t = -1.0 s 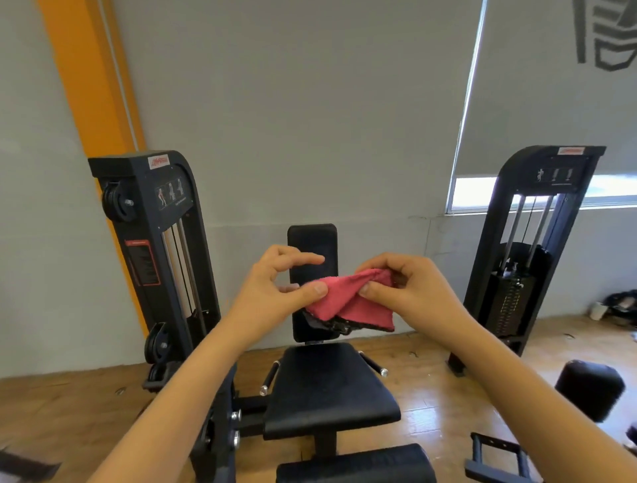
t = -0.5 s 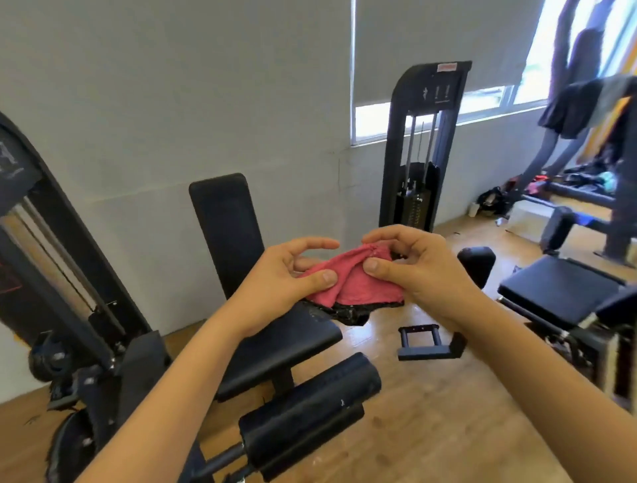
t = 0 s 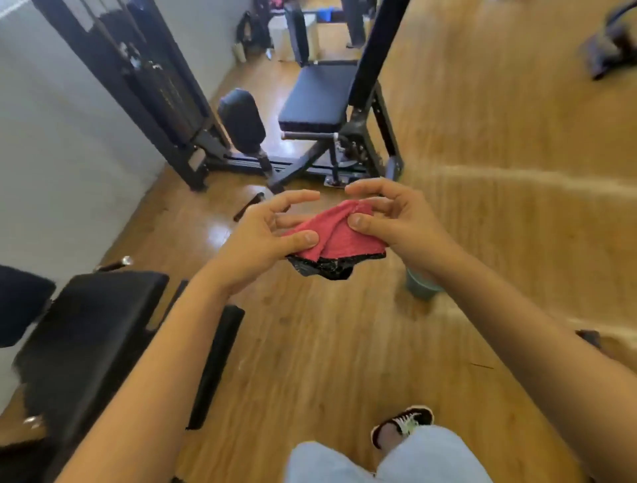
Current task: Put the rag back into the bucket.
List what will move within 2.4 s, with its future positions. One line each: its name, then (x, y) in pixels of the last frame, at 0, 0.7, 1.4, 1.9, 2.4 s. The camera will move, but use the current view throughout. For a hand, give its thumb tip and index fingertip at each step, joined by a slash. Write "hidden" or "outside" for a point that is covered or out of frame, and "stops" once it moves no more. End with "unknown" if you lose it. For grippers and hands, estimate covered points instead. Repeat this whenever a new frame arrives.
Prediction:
pink rag with black edging: (334, 238) (452, 254) (448, 287) stops
left hand: (319, 238)/(320, 198) (436, 247)/(441, 234) (444, 276)/(448, 266) (443, 280)/(446, 273) (444, 278)/(441, 271)
right hand: (347, 222)/(350, 193) (466, 255)/(473, 241) (456, 294)/(465, 286) (450, 293)/(459, 294) (454, 290)/(466, 289)

